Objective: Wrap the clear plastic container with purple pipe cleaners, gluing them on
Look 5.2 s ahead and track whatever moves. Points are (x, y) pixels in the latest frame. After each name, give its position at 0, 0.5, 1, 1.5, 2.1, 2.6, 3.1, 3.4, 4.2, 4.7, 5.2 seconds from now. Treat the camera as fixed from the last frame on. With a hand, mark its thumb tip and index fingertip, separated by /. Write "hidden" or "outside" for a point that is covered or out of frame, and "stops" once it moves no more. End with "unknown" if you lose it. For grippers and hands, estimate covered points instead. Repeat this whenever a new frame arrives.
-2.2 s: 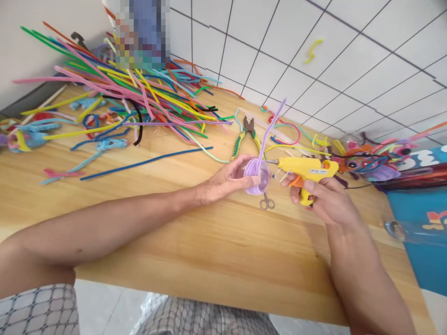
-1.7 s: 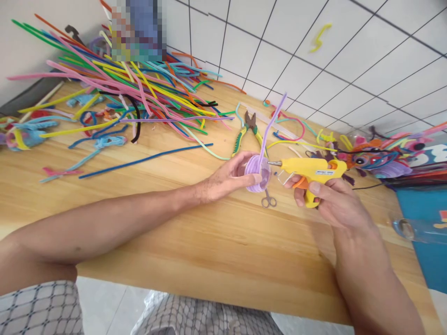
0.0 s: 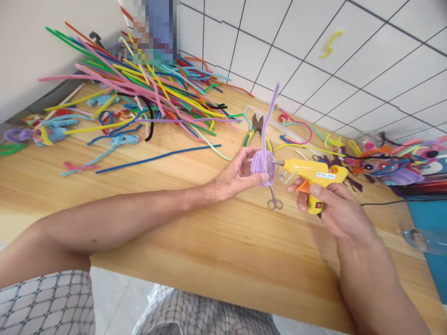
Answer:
right hand: (307, 185)/(297, 189) (304, 186)/(299, 192) (309, 186)/(299, 191) (300, 188)/(294, 197) (305, 188)/(298, 192) (304, 188)/(297, 192) (304, 190)/(293, 195) (303, 190)/(296, 198) (303, 190)/(304, 206) (305, 190)/(305, 206) (307, 191)/(308, 210)

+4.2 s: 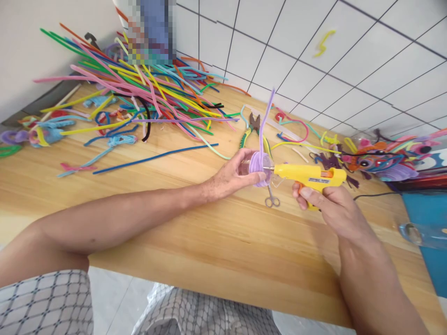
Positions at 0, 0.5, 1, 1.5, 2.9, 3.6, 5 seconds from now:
right hand: (298, 186)/(301, 202) (301, 187)/(302, 202) (303, 187)/(304, 206) (303, 187)/(306, 206) (308, 189)/(310, 209) stops

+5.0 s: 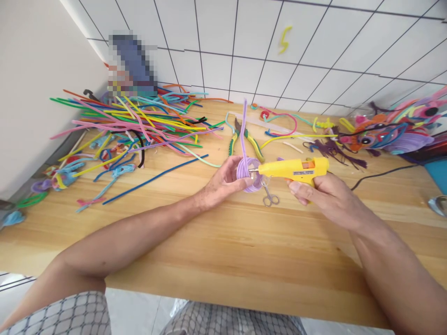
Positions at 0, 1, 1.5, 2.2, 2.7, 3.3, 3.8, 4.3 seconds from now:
yellow hot glue gun: (296, 170) (318, 162) (406, 178) (376, 191) stops
left hand: (254, 180)/(249, 162) (255, 182)/(249, 164) (257, 185)/(252, 167) (260, 190)/(255, 165) stops
right hand: (290, 184)/(305, 201) (302, 173)/(303, 186) (381, 181)/(384, 188) (273, 173)/(270, 158) (250, 173)/(254, 168) (252, 171)/(260, 169) stops

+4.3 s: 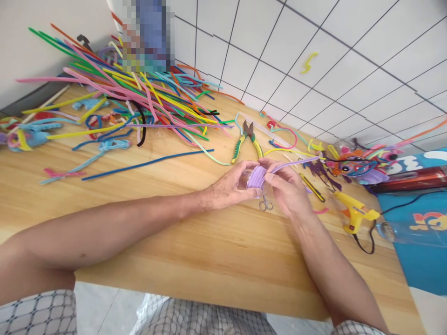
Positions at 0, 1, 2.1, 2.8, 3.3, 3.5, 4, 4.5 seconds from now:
left hand: (262, 193)/(263, 169) (261, 187)/(265, 167) (261, 199)/(269, 166) (258, 201)/(266, 169) (258, 197)/(267, 169) (261, 191)/(265, 171) (261, 192)/(262, 172) (253, 169)/(250, 159)
right hand: (262, 175)/(268, 174) (261, 175)/(266, 176) (260, 175)/(265, 176) (262, 179)/(267, 175) (260, 180)/(266, 178) (260, 181)/(265, 178) (261, 177)/(266, 176) (254, 182)/(261, 170)

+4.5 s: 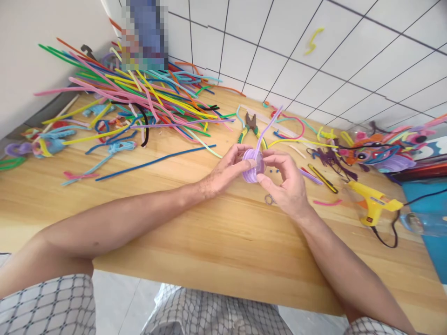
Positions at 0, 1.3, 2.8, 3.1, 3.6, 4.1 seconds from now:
clear container wrapped in purple pipe cleaner: (253, 166) (257, 171) stops
left hand: (256, 162)/(253, 151) (261, 186)/(264, 164) (262, 184)/(271, 160) (264, 183)/(272, 159) (260, 187)/(269, 160) (253, 191)/(267, 160)
right hand: (258, 175)/(264, 162) (269, 166)/(274, 167) (262, 169)/(268, 168) (262, 169)/(269, 168) (262, 170)/(268, 168) (267, 171)/(268, 169)

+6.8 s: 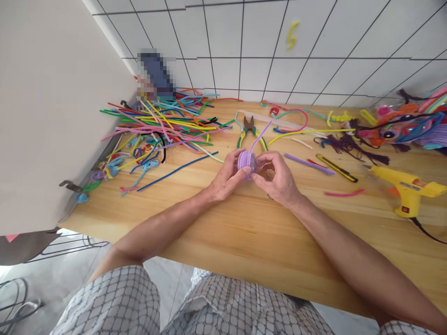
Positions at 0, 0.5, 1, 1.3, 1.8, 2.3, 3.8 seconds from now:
clear container wrapped in purple pipe cleaner: (247, 164) (246, 163) (251, 169) (254, 172) (252, 174) (254, 171) (255, 171)
yellow hot glue gun: (409, 188) (409, 188) (409, 188) (409, 188) (409, 188) (410, 185) (303, 174)
left hand: (249, 169)/(246, 151) (250, 171)/(246, 151) (255, 180)/(252, 157) (257, 186)/(259, 162) (256, 188)/(257, 162) stops
right hand: (252, 175)/(257, 162) (252, 174)/(256, 161) (260, 179)/(263, 165) (259, 176)/(263, 169) (270, 176)/(273, 167) (394, 192)/(410, 194) (288, 181)/(298, 189)

